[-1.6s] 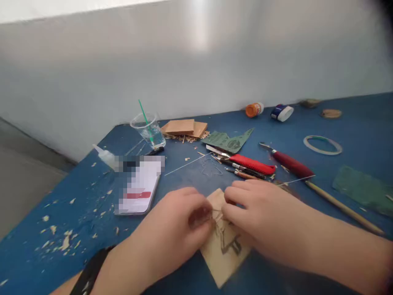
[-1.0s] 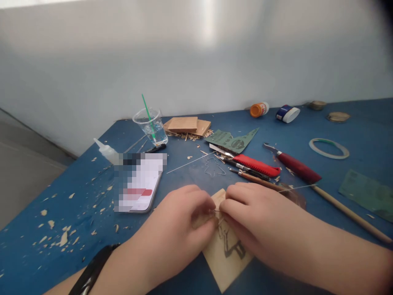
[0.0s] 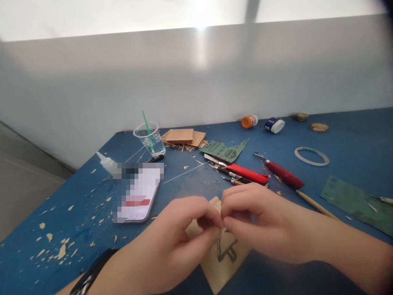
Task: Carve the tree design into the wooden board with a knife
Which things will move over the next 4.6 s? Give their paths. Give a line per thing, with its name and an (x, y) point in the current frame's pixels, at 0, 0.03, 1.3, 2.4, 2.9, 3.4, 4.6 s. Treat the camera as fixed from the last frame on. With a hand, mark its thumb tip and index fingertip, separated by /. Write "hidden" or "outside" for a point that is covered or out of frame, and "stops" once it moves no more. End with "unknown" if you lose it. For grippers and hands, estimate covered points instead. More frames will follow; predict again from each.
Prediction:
thin silver wire: (223, 229) (224, 228) (216, 211) (218, 216) (219, 218) (219, 221) (268, 187)
left hand: (213, 227)/(220, 234) (212, 227)/(219, 234) (210, 214)/(218, 217) (216, 214)/(206, 214) (216, 212)/(222, 196) (219, 220)/(220, 208) (203, 233)/(211, 238)
right hand: (230, 222)/(239, 233) (230, 222)/(239, 233) (226, 215)/(218, 223) (232, 216)/(226, 222) (227, 212)/(225, 218) (225, 215)/(228, 221) (229, 224)/(228, 229)

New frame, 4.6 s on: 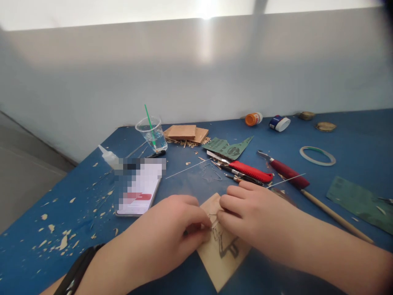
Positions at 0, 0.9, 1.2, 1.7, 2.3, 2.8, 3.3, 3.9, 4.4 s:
thin silver wire: (273, 184) (273, 185) (270, 186) (272, 177) (275, 172) (233, 153) (233, 149) (242, 159) (248, 166)
left hand: (205, 229)/(212, 235) (199, 237)/(199, 243) (200, 239)/(198, 246) (205, 213)/(210, 218) (216, 227)/(221, 238) (224, 223)/(216, 217) (218, 212)/(208, 217) (229, 214)/(218, 213) (230, 228)/(225, 227)
right hand: (231, 221)/(230, 226) (229, 221)/(230, 228) (232, 218)/(233, 225) (234, 210)/(233, 218) (235, 203)/(234, 212) (234, 232)/(223, 235) (232, 219)/(234, 238) (237, 213)/(222, 221) (228, 229)/(222, 229)

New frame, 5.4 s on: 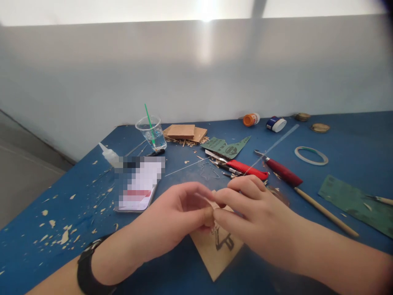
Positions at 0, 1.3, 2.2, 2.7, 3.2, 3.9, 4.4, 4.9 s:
thin silver wire: (253, 166) (221, 186) (231, 183) (215, 183) (225, 184) (226, 166) (212, 168) (272, 184)
left hand: (220, 214)/(219, 207) (225, 250)/(219, 242) (230, 253)/(220, 247) (229, 252)/(220, 244) (233, 225)/(217, 231) (223, 245)/(221, 248) (208, 227)/(218, 236) (202, 215)/(209, 226)
right hand: (225, 215)/(218, 219) (247, 237)/(240, 252) (234, 250)/(225, 266) (247, 238)/(230, 252) (234, 230)/(227, 239) (238, 238)/(240, 264) (227, 231)/(226, 242) (233, 210)/(230, 215)

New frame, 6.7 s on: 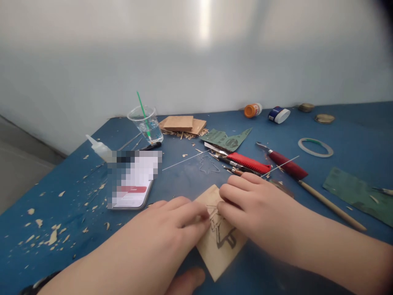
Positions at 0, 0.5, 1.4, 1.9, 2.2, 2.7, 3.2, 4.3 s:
thin silver wire: (264, 175) (266, 175) (267, 177) (267, 174) (284, 165) (257, 180) (261, 170) (217, 174)
left hand: (197, 266)/(211, 243) (181, 269)/(209, 240) (188, 278)/(207, 244) (192, 266)/(210, 247) (190, 267)/(210, 246) (187, 269)/(214, 239) (178, 265)/(217, 233) outside/(236, 213)
right hand: (226, 216)/(230, 219) (223, 224)/(226, 221) (230, 216)/(232, 220) (225, 212)/(229, 218) (240, 205)/(241, 215) (235, 223)/(260, 236) (224, 203)/(224, 206) (231, 188)/(240, 194)

